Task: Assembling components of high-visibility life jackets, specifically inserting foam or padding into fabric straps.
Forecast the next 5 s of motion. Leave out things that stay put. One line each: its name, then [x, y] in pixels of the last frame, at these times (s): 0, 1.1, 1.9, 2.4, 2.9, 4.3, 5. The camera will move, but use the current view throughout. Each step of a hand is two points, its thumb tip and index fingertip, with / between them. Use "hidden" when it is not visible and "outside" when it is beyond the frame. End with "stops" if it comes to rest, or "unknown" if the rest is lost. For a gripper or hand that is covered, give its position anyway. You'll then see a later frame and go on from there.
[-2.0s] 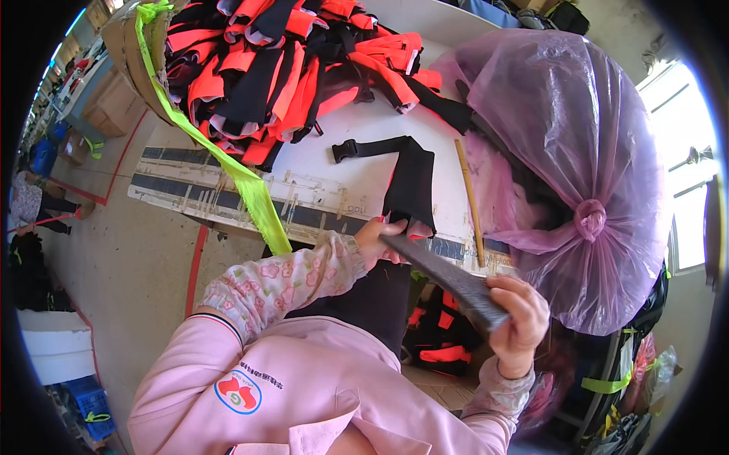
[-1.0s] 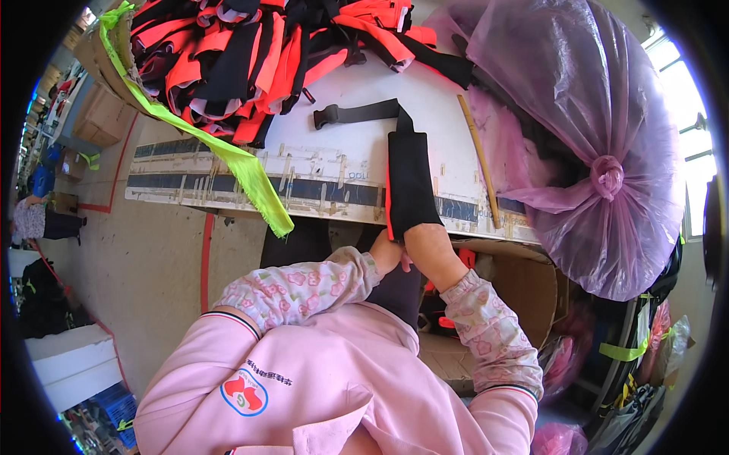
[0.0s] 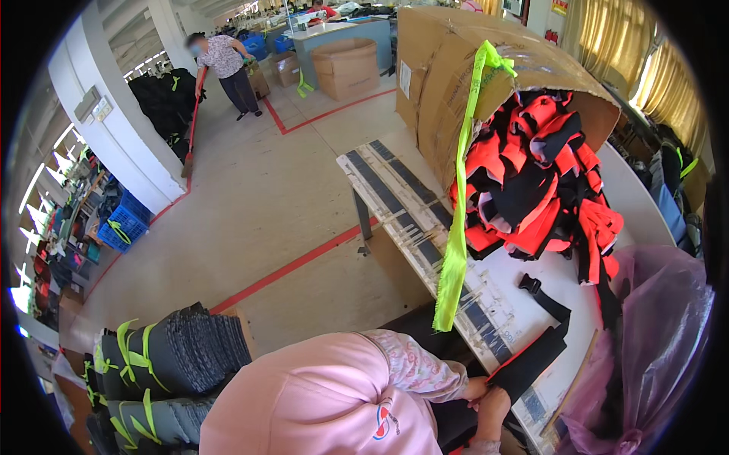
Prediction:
black and orange fabric strap with buckle: [529, 363] [527, 356] [525, 351] [521, 351] [543, 381] hidden hidden
black and orange fabric strap with buckle: hidden hidden hidden hidden hidden [556, 292] [524, 398]
left hand: [492, 397]/[486, 405] [484, 386]/[488, 386] [484, 384]/[476, 389] [485, 384]/[477, 392] [498, 394]/[490, 409] [538, 317]/[538, 314] [486, 413]/[489, 411]
right hand: [492, 387]/[488, 395] [488, 393]/[505, 373] [497, 368]/[527, 355] [510, 348]/[537, 338] [515, 415]/[523, 409] [519, 447]/[539, 434] [492, 438]/[515, 422]

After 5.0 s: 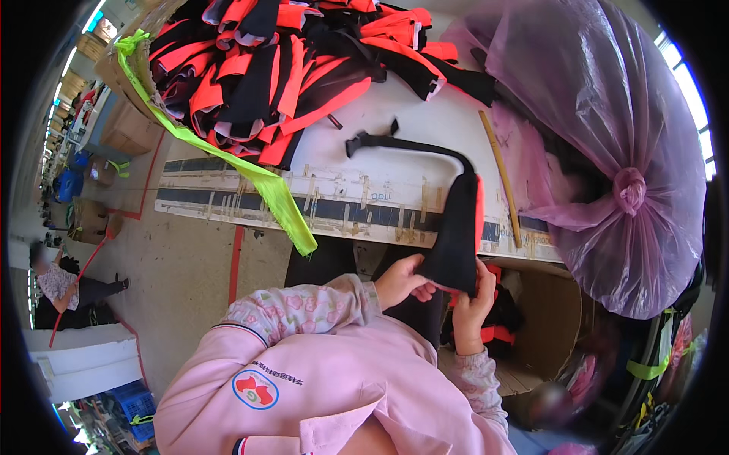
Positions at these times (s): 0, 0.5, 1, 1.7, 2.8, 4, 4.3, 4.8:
black and orange fabric strap with buckle: [459, 233] [415, 202] [407, 204] [414, 210] [421, 215] stops
wooden stick: [502, 177] [502, 177] [502, 177] [502, 177] [502, 177] [440, 300] [437, 317] [432, 288]
left hand: [434, 278]/[437, 272] [403, 237]/[415, 248] [400, 242]/[416, 246] [407, 246]/[418, 249] [410, 251]/[422, 251] [415, 254]/[428, 255] [415, 254]/[428, 254] [420, 259]/[429, 265]
right hand: [468, 291]/[473, 261] [427, 256]/[430, 223] [420, 258]/[423, 232] [422, 256]/[432, 223] [404, 205]/[429, 172] [468, 363]/[464, 352] [456, 364]/[447, 366] [438, 309]/[432, 322]

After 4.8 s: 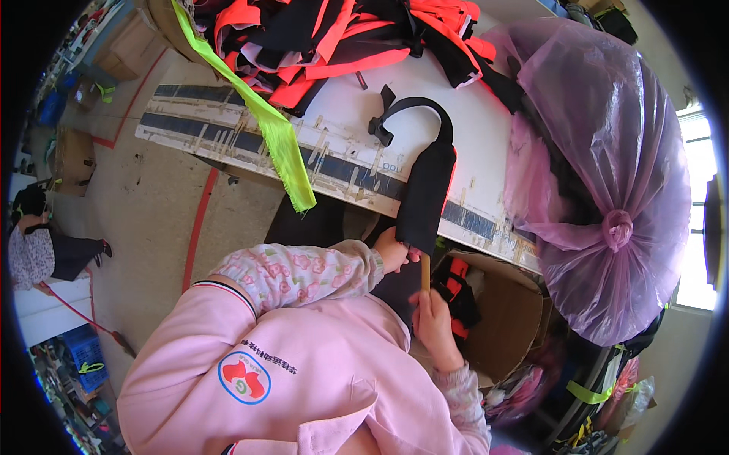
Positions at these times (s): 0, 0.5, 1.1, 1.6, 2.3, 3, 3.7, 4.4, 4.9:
black and orange fabric strap with buckle: [426, 196] [420, 193] [431, 193] [443, 211] [429, 192] [409, 134] [432, 175] [431, 177] [450, 167]
wooden stick: [426, 271] [421, 262] [422, 254] [424, 273] [421, 267] [418, 240] [504, 187] stops
gray foam padding strip: hidden hidden hidden hidden hidden hidden hidden [558, 232] [485, 268]
left hand: [413, 239]/[420, 247] [412, 240]/[416, 248] [415, 237]/[420, 243] [415, 243]/[421, 249] [408, 227]/[417, 238] [398, 185]/[406, 199] [414, 213]/[413, 230] [416, 214]/[415, 232] [434, 202]/[440, 214]
right hand: [425, 293]/[416, 305] [422, 272]/[409, 284] [421, 261]/[408, 268] [417, 277]/[402, 281] [412, 295]/[397, 302] [423, 293]/[416, 297] [570, 190]/[571, 187] [551, 259]/[553, 263] [509, 328]/[513, 317]

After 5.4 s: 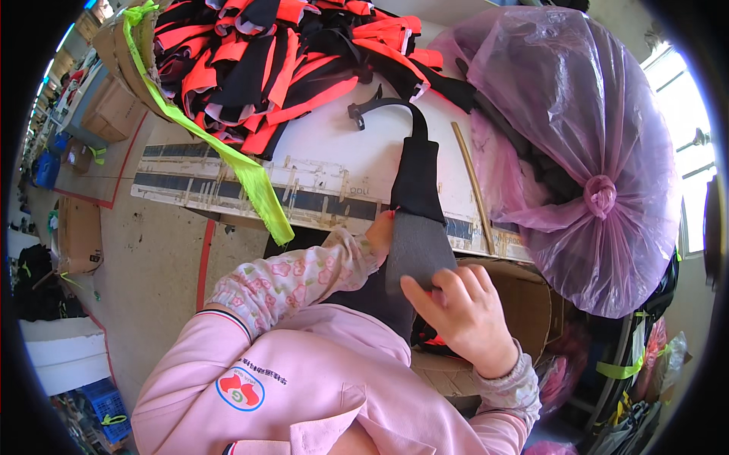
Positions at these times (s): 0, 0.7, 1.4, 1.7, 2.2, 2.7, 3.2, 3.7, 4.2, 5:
black and orange fabric strap with buckle: [417, 181] [409, 192] [400, 203] [397, 200] [394, 196] [389, 197] [390, 190] [400, 192] [400, 188] [418, 218]
left hand: [417, 232]/[420, 224] [408, 244]/[415, 246] [393, 256]/[401, 262] [393, 255]/[401, 263] [385, 250]/[388, 259] [382, 252]/[386, 260] [382, 239]/[385, 242] [370, 243]/[379, 243] [384, 251]/[388, 249] [400, 272]/[407, 284]
right hand: [440, 305]/[419, 283] [411, 258]/[416, 253] [393, 275]/[393, 272] [381, 227]/[381, 224] [376, 261]/[381, 264] [374, 262]/[377, 268] [390, 239]/[380, 211] [374, 257]/[379, 226] [367, 242]/[376, 205] [436, 268]/[432, 245]

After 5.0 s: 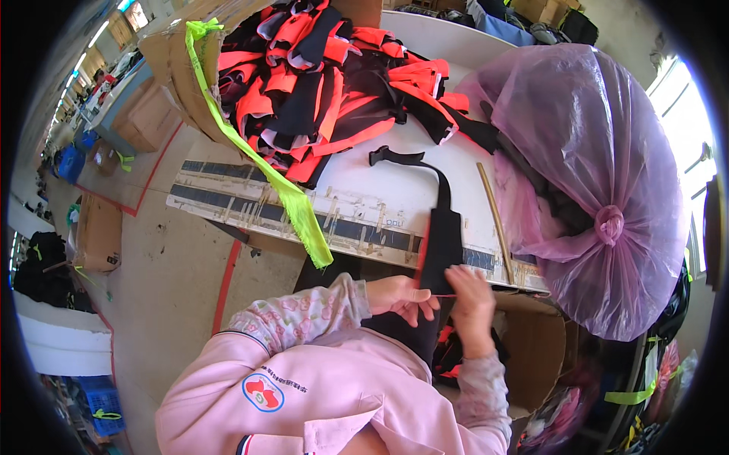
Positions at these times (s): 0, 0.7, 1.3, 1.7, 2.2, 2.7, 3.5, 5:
black and orange fabric strap with buckle: [442, 250] [508, 370] hidden hidden hidden hidden hidden hidden
black and orange fabric strap with buckle: [353, 125] [362, 142] [430, 241] [427, 238] [426, 232] [420, 232] [405, 231] [405, 231]
left hand: [429, 295]/[434, 308] [349, 160]/[346, 165] [400, 315]/[397, 315] [405, 277]/[411, 277] [410, 274]/[406, 263] [398, 273]/[399, 267] [394, 270]/[400, 273] [398, 268]/[407, 273]
right hand: [460, 293]/[457, 272] [544, 371]/[552, 358] [430, 273]/[437, 254] [434, 277]/[434, 258] [427, 281]/[427, 261] [424, 283]/[429, 255] [417, 279]/[416, 246] [406, 234]/[426, 209]

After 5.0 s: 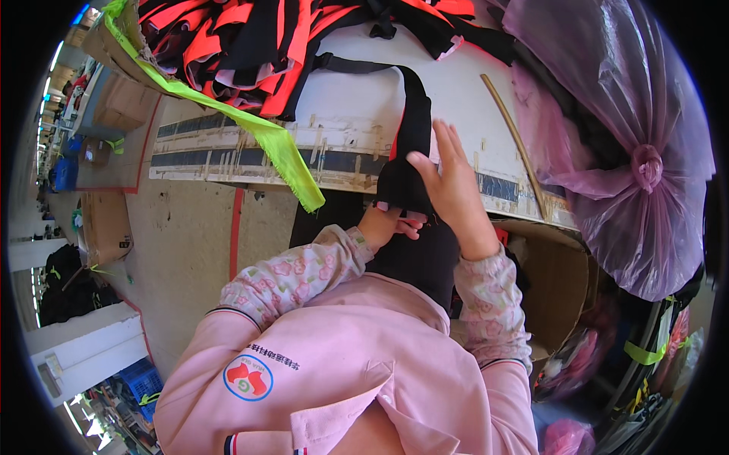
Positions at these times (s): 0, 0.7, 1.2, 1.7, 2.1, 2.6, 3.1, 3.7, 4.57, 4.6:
wooden stick: [517, 146] [517, 146] [518, 138] [463, 273] [454, 246] [439, 226] [451, 230] [443, 244] [430, 247] [431, 249]
black and orange fabric strap with buckle: [408, 159] [414, 164] [417, 161] [423, 160] [427, 167] [414, 159] [422, 165] [425, 157] [418, 154] [417, 156]
left hand: [405, 201]/[418, 205] [413, 205]/[427, 205] [417, 201]/[430, 206] [420, 210]/[431, 209] [426, 217]/[435, 218] [426, 211]/[436, 223] [429, 219]/[435, 227] [428, 208]/[441, 213] [416, 204]/[433, 216] [416, 205]/[433, 216]
right hand: [409, 163]/[434, 130] [412, 139]/[427, 110] [538, 196]/[541, 181] [492, 330]/[485, 333] [461, 270]/[455, 283] [441, 234]/[434, 247] [451, 241]/[460, 248] [450, 280]/[441, 293] [436, 291]/[424, 304] [436, 291]/[424, 303]

